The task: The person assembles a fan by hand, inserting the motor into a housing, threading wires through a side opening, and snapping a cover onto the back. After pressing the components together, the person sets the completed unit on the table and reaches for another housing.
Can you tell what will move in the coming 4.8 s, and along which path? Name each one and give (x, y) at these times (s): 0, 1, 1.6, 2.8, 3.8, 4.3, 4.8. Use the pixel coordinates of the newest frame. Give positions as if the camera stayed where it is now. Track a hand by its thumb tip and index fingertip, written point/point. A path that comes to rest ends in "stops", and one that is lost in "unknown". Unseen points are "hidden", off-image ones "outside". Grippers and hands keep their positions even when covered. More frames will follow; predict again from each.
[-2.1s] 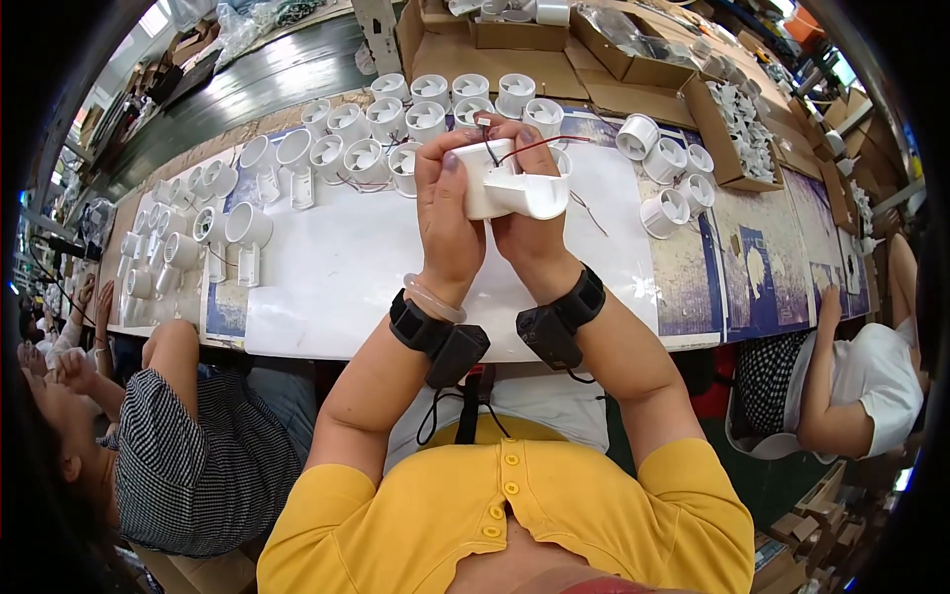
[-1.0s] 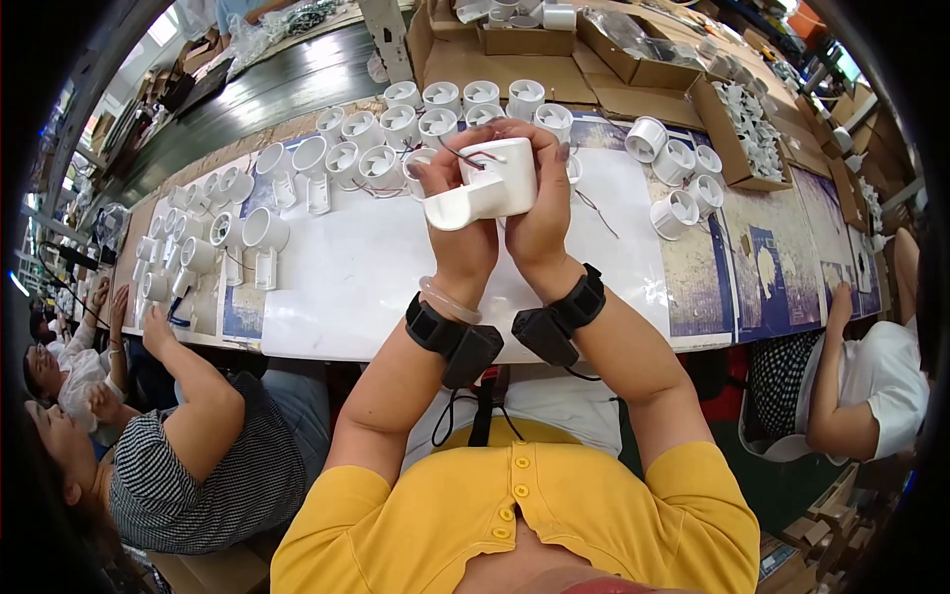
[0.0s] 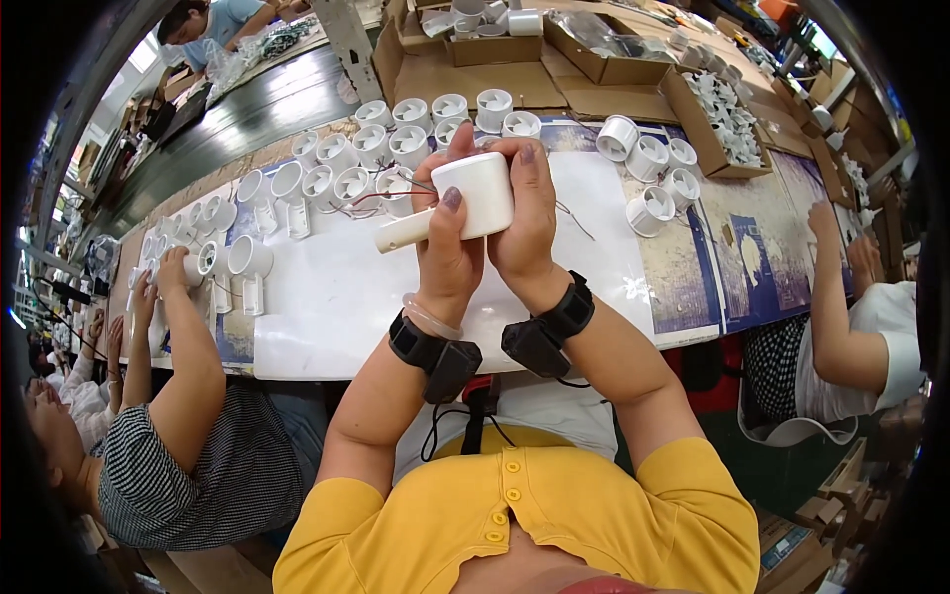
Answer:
white handheld fan with wires: (466, 199) (353, 219) (233, 323) (200, 288) hidden hidden hidden
white fan housing with grille and handle: (249, 261) (249, 261) (249, 261) (249, 261) (382, 246) stops
left hand: (450, 192)/(447, 148) (363, 274)/(340, 242) (246, 358)/(223, 344) (222, 300)/(189, 301) (396, 282)/(360, 239) (397, 281)/(370, 235) (402, 276)/(375, 235)
right hand: (528, 150)/(487, 150) (449, 207)/(443, 162) (452, 199)/(444, 173) (448, 208)/(439, 186) (423, 247)/(410, 217) (415, 282)/(405, 242) (417, 288)/(408, 251)

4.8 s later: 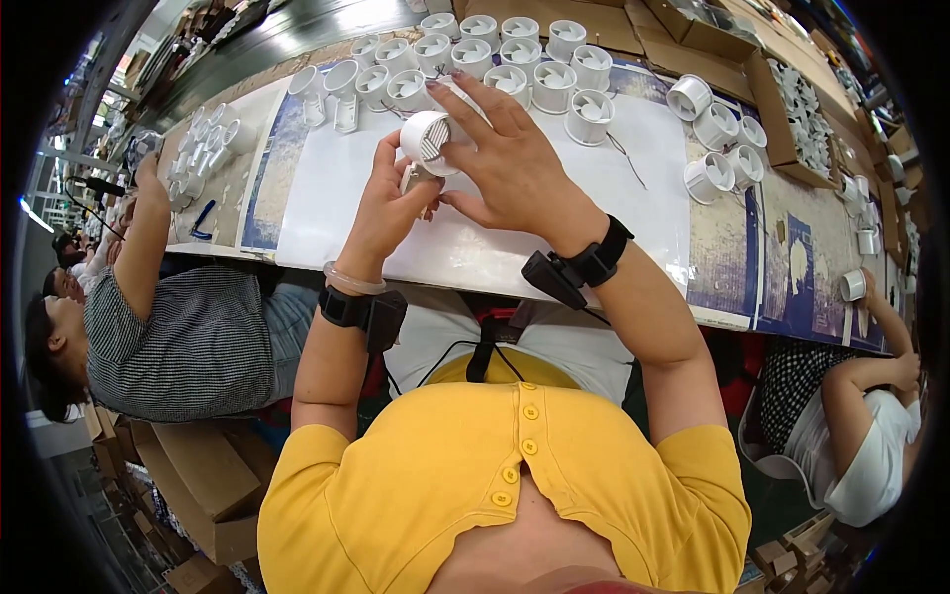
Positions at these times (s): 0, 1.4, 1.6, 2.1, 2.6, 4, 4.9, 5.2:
white fan housing with grille and handle: (427, 144) (438, 162) (412, 113) (483, 90) (541, 146) (599, 204) (547, 158) (547, 150)
white wired fan motor unit: (708, 177) (708, 177) (708, 177) (708, 177) (708, 177) (708, 177) (605, 141) (616, 103)
white wired fan motor unit: (689, 97) (689, 97) (689, 97) (689, 97) (689, 97) (667, 87) (630, 65) (630, 65)
white wired fan motor unit: (744, 166) (744, 166) (744, 166) (721, 155) (700, 146) (455, 117) stops
white wired fan motor unit: (750, 134) (750, 134) (750, 134) (730, 123) (713, 115) (560, 94) stops
left hand: (439, 179)/(419, 136) (396, 174)/(413, 126) (405, 156)/(398, 109) (458, 119)/(494, 84) (499, 164)/(531, 127) (573, 205)/(594, 179) (514, 148)/(535, 134) (512, 141)/(532, 127)
right hand: (452, 192)/(449, 154) (544, 75)/(531, 62) (563, 62)/(560, 44) (719, 91)/(731, 70) (703, 114)/(708, 103) (661, 100)/(676, 71) (601, 153)/(592, 123) (613, 109)/(608, 91)

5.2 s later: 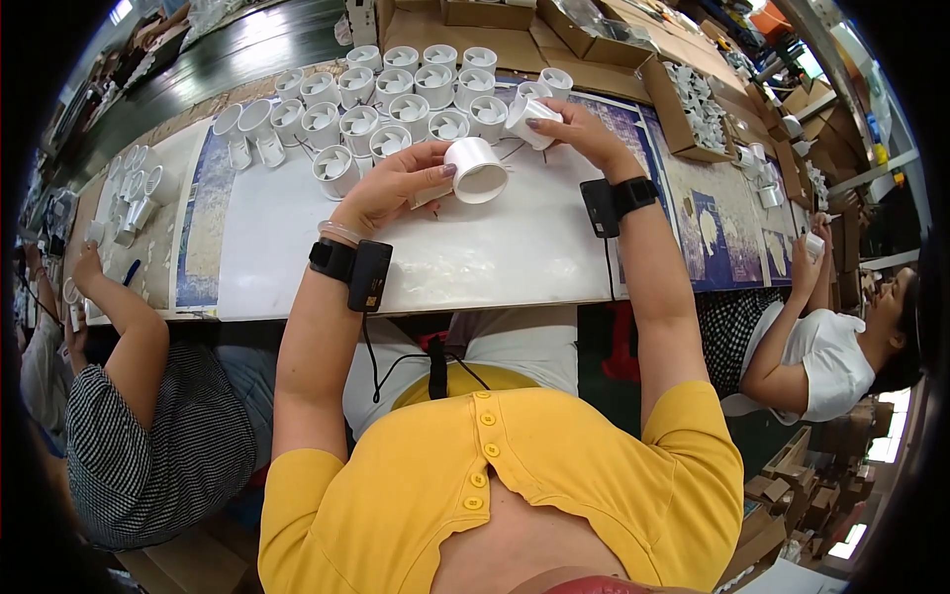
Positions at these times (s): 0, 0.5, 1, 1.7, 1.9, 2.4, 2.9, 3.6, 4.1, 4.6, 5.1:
white fan housing with grille and handle: (473, 171) (441, 133) (400, 106) (401, 109) (405, 112) (397, 110) (400, 110) (414, 116) (417, 120) (428, 123) (430, 125)
white wired fan motor unit: (533, 120) (552, 97) (556, 82) (541, 121) (520, 130) (499, 96) (505, 105) (520, 143) (504, 160) (497, 162) (516, 143)
left hand: (447, 165)/(460, 151) (403, 131)/(429, 120) (386, 126)/(406, 108) (409, 145)/(376, 86) (421, 143)/(385, 89) (426, 138)/(377, 92) (432, 139)/(374, 94) (415, 157)/(386, 90) (413, 158)/(392, 89) (422, 157)/(405, 93) (424, 156)/(407, 95)
right hand: (531, 126)/(521, 110) (568, 114)/(537, 74) (536, 117)/(534, 60) (511, 168)/(509, 102) (491, 176)/(487, 106) (477, 119)/(475, 93) (476, 118)/(473, 105) (485, 152)/(520, 97) (482, 176)/(488, 124) (478, 167)/(477, 127) (480, 164)/(516, 107)

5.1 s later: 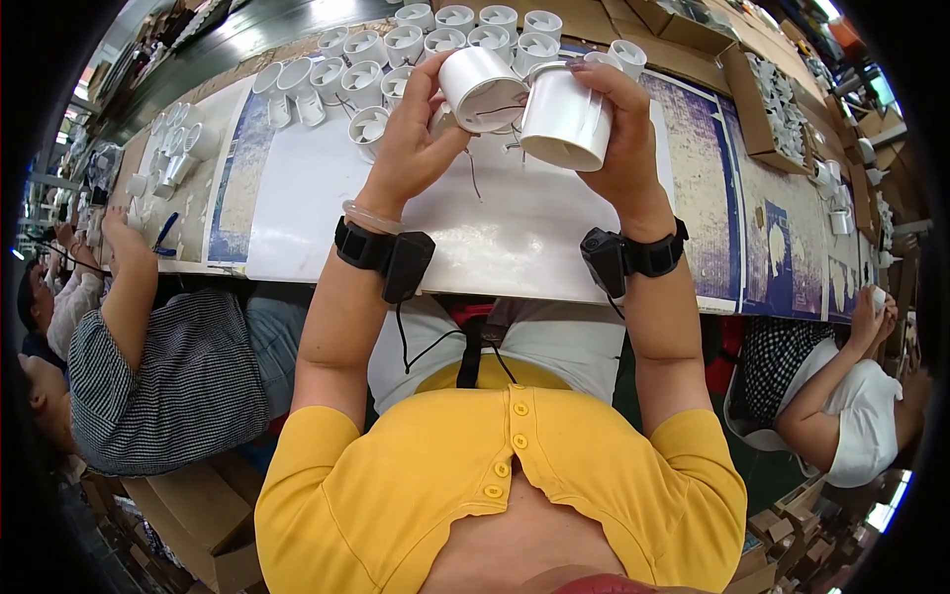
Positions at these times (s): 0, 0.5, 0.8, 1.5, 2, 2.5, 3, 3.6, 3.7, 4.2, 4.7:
white fan housing with grille and handle: (481, 89) (487, 94) (488, 95) (471, 69) (489, 84) (506, 99) (527, 125) (479, 106) (484, 108) (491, 106) (498, 110)
white wired fan motor unit: (566, 117) (580, 119) (559, 121) (537, 99) (504, 158) (539, 164) (561, 174) (521, 155) (522, 155) (521, 169) (525, 172)
left hand: (472, 123)/(455, 55) (467, 124)/(464, 59) (464, 124)/(472, 60) (467, 99)/(453, 46) (477, 115)/(459, 53) (494, 130)/(479, 72) (506, 152)/(508, 105) (458, 130)/(460, 91) (464, 130)/(464, 91) (475, 131)/(477, 95) (487, 133)/(488, 98)
right hand: (532, 138)/(575, 74) (539, 147)/(580, 76) (523, 146)/(563, 80) (528, 123)/(539, 49) (546, 161)/(523, 81) (537, 182)/(517, 118) (559, 194)/(549, 144) (503, 160)/(521, 98) (507, 154)/(523, 97) (505, 146)/(506, 131) (512, 134)/(506, 120)

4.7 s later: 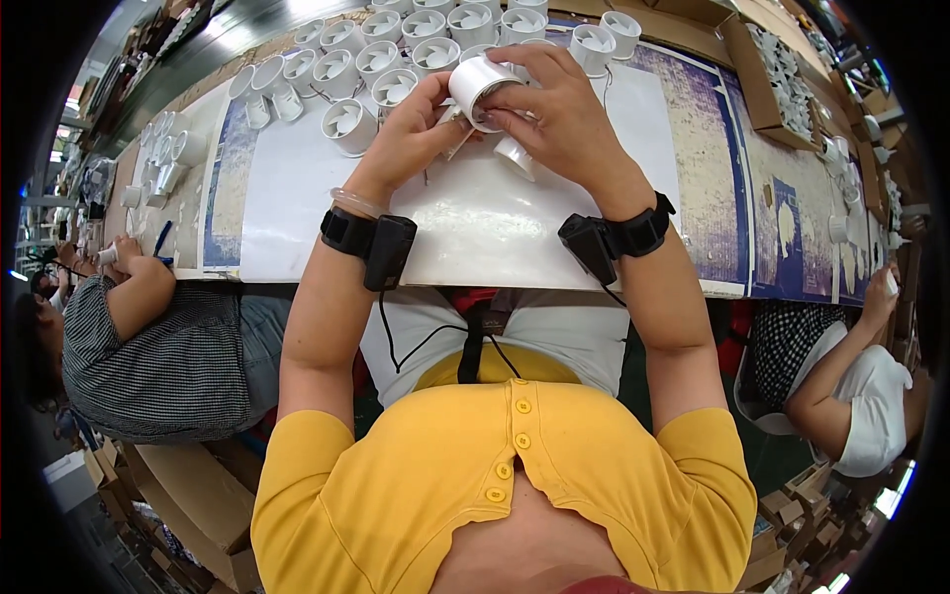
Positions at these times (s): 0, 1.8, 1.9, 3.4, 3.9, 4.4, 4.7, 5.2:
white fan housing with grille and handle: (482, 92) (483, 95) (484, 95) (486, 88) (482, 83) (486, 87) (466, 70) (479, 72)
white wired fan motor unit: (515, 154) (506, 163) (506, 162) (500, 158) (504, 148) (506, 150) (505, 132) (554, 95)
left hand: (472, 117)/(472, 80) (468, 120)/(472, 72) (468, 122)/(472, 73) (467, 115)/(474, 76) (461, 110)/(471, 74) (463, 112)/(473, 73) (438, 100)/(449, 52) (459, 102)/(456, 54)
right hand: (498, 116)/(490, 101) (492, 112)/(481, 99) (492, 113)/(481, 99) (499, 122)/(483, 109) (497, 121)/(485, 107) (495, 126)/(489, 112) (503, 102)/(500, 60) (531, 107)/(541, 47)

